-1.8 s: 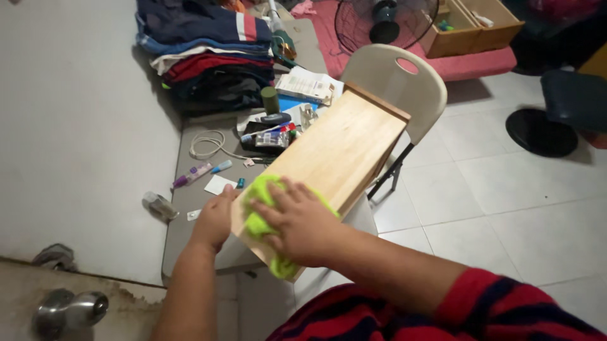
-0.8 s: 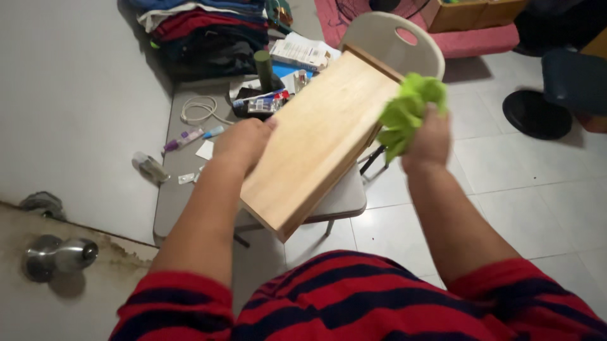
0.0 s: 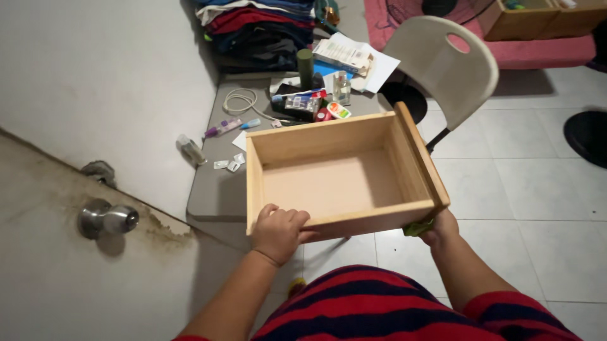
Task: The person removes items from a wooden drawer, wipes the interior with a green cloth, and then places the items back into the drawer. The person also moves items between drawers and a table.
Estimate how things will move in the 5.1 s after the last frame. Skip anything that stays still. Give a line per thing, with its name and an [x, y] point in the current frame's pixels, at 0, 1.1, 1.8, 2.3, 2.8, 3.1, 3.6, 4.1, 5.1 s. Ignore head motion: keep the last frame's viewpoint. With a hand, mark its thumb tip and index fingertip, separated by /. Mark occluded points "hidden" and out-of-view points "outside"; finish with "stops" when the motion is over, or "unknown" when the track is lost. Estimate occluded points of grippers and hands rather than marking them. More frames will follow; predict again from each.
wooden drawer: [341, 175] [344, 185] [343, 185] [342, 187] [334, 186] [338, 184] [335, 182] [339, 180] [331, 176]
lime green cloth: [419, 226] [311, 183] [285, 192] [298, 203] [338, 184] [309, 191] [361, 221] [308, 211] [407, 168]
left hand: [315, 235]/[303, 222] [257, 163]/[250, 147] [259, 164]/[253, 149] [261, 163]/[254, 149] [262, 173]/[249, 144] [262, 173]/[250, 145] [262, 170]/[252, 142] [264, 169]/[250, 139] [255, 152]/[232, 134]
right hand: [437, 196]/[425, 198] [300, 195]/[301, 178] [280, 182]/[286, 169] [286, 196]/[280, 184] [311, 197]/[311, 192] [300, 210]/[298, 206] [357, 220]/[350, 210] [310, 233]/[298, 210] [392, 142]/[394, 142]

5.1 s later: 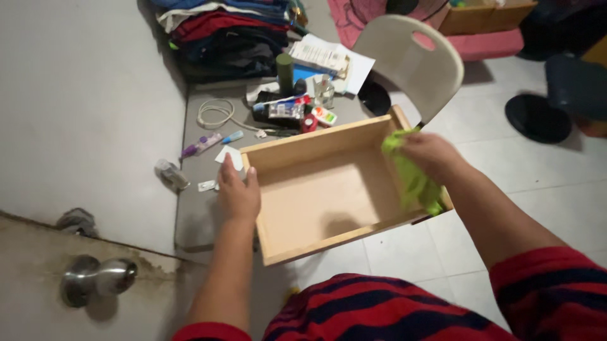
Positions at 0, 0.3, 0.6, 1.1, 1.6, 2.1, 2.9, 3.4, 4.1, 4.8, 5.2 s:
wooden drawer: [337, 188] [329, 188] [343, 192] [340, 191] [336, 185] [343, 193] [398, 203] [438, 153] [405, 180] [389, 195] [391, 200]
lime green cloth: [413, 172] [367, 141] [314, 138] [356, 213] [446, 172] [469, 175] [480, 153] [536, 212] [410, 243] [350, 181] [357, 132]
left hand: [253, 171]/[226, 155] [260, 176]/[231, 159] [248, 168]/[240, 165] [252, 185]/[239, 160] [394, 198]/[383, 192] [415, 212]/[393, 207] [435, 211]/[407, 219] [338, 189]/[334, 170] [346, 215]/[345, 221] [322, 166]/[330, 178] [352, 199]/[330, 184]
right hand: [396, 148]/[395, 147] [382, 114]/[381, 110] [311, 133]/[307, 134] [352, 190]/[347, 188] [487, 152]/[455, 146] [512, 161]/[476, 150] [495, 147]/[461, 121] [509, 259]/[538, 222] [402, 282]/[415, 255] [349, 221]/[352, 186] [375, 135]/[368, 122]

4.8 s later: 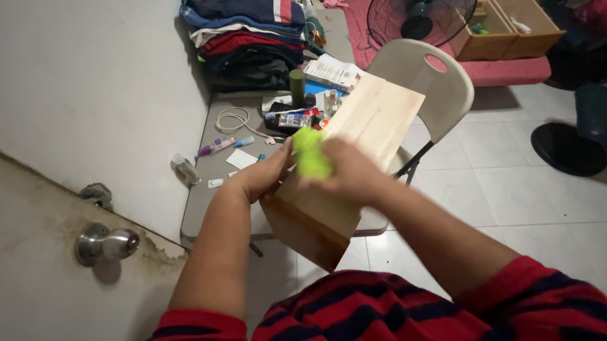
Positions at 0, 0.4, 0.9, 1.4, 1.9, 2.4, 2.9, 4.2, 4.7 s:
wooden drawer: [346, 170] [339, 169] [351, 170] [325, 175] [318, 169] [311, 174] [306, 184] stops
lime green cloth: [310, 154] [335, 122] [451, 122] [411, 211] [451, 169] [398, 88] [348, 121] [328, 139] [328, 139]
dark roll-on bottle: [310, 99] [310, 99] [310, 99] [310, 99] [310, 99] [310, 99] [310, 99] [250, 170] hidden
clear glass perfume bottle: [332, 103] [332, 103] [332, 103] [332, 103] [332, 103] [332, 103] [332, 103] [283, 125] [255, 172]
left hand: [289, 142]/[304, 159] [311, 170]/[300, 161] [318, 210]/[304, 183] [279, 237]/[281, 221] [294, 206]/[275, 199] [326, 226]/[323, 214] [309, 96]/[310, 91] [244, 161]/[242, 155] [247, 180]/[248, 179]
right hand: [303, 186]/[314, 160] [349, 125]/[345, 114] [464, 106]/[453, 101] [420, 194]/[408, 190] [480, 146]/[460, 145] [403, 87]/[418, 78] [348, 122]/[356, 115] [288, 108]/[283, 96] [257, 176]/[253, 163]

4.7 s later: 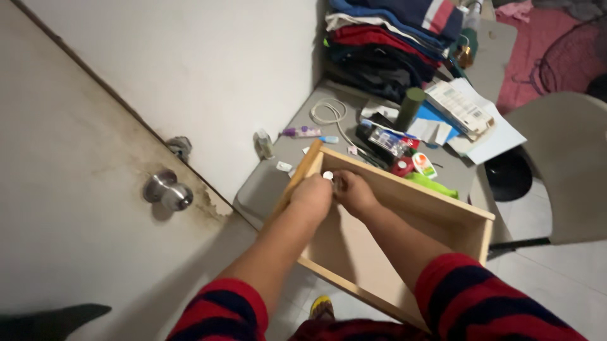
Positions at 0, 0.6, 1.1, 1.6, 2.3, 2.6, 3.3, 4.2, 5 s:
wooden drawer: [379, 242] [379, 242] [379, 242] [379, 242] [361, 227] [356, 226] stops
olive green cylindrical bottle: [409, 109] [409, 109] [409, 109] [409, 109] [407, 106] [407, 90] [346, 183] stops
small red rounded gadget: [402, 167] [402, 167] [402, 167] [402, 167] [402, 167] [402, 167] [402, 167] [416, 159] [397, 211]
left hand: [321, 194]/[323, 191] [320, 201]/[316, 185] [449, 245]/[429, 222] [437, 191]/[420, 174] [425, 183]/[383, 162] [407, 177]/[369, 168] [366, 192]/[343, 194] [360, 201]/[333, 193] [375, 208]/[370, 194]
right hand: [333, 193]/[335, 177] [339, 199]/[341, 173] [445, 225]/[436, 217] [439, 145]/[434, 133] [403, 114]/[410, 94] [408, 95]/[411, 72] [408, 130]/[399, 120] [412, 161]/[403, 150] [410, 149]/[400, 144]

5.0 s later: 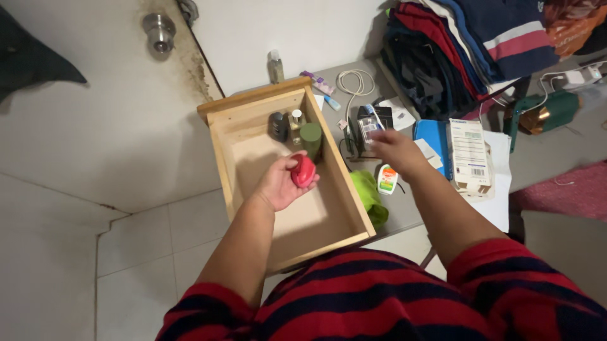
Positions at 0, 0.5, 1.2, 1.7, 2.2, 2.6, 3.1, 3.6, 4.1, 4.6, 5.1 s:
small red rounded gadget: [303, 171] [311, 175] [304, 185] hidden hidden hidden [304, 181] [202, 169] [208, 180] [217, 178] [265, 166]
small white bottle with orange and green label: [387, 179] [389, 173] [343, 160] [320, 185] [313, 189] stops
toothpaste, toothbrush and clear packet bunch: [372, 126] [372, 126] [372, 126] [372, 126] [372, 126] [376, 123] [371, 122] [238, 174] [213, 176] [178, 174] [178, 174]
left hand: [296, 162]/[305, 153] [302, 167]/[308, 160] [311, 164]/[317, 168] [317, 181]/[314, 183] [306, 173]/[304, 174] [298, 172]/[299, 176] [312, 161]/[315, 164] [198, 156]/[207, 156] [206, 176]/[212, 167] [217, 172]/[220, 165] [254, 152]/[263, 151]
right hand: [370, 145]/[370, 138] [381, 185]/[400, 177] [350, 162]/[348, 153] [340, 154]/[342, 143] [383, 141]/[388, 136] [371, 143]/[391, 130] [378, 139]/[373, 129] [269, 185]/[271, 177] [269, 181]/[275, 180] [289, 201]/[290, 198] [348, 115]/[347, 121]

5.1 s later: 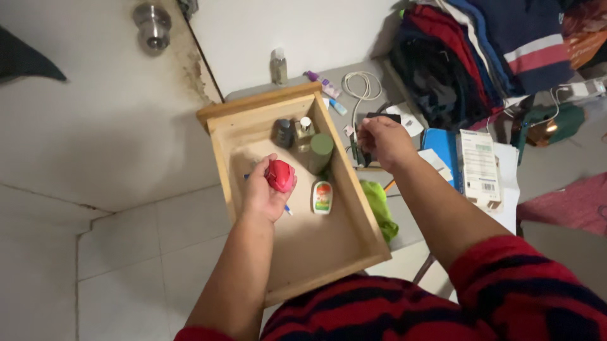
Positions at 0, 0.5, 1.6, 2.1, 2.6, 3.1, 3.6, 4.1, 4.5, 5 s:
small red rounded gadget: [279, 175] [277, 173] [257, 187] [279, 204] [289, 203] [292, 204] [296, 206] [326, 157] [313, 163] [268, 175]
tiny bottle with blue cap: [338, 106] [335, 103] [277, 157] [292, 164] [299, 166] [300, 168] [305, 170] [367, 125] [337, 117] [334, 127]
left hand: [265, 159]/[274, 157] [263, 158]/[271, 157] [244, 169]/[254, 163] [282, 182]/[286, 183] [291, 184]/[298, 182] [293, 187]/[298, 184] [292, 184]/[301, 182] [302, 144]/[324, 147] [286, 148]/[323, 155] [240, 160]/[266, 158]
right hand: [366, 122]/[365, 129] [337, 106]/[340, 99] [282, 163]/[266, 147] [295, 173]/[276, 149] [308, 160]/[293, 155] [309, 163]/[293, 156] [311, 167]/[306, 158] [372, 119]/[368, 121] [344, 114]/[342, 111] [331, 93]/[333, 87]

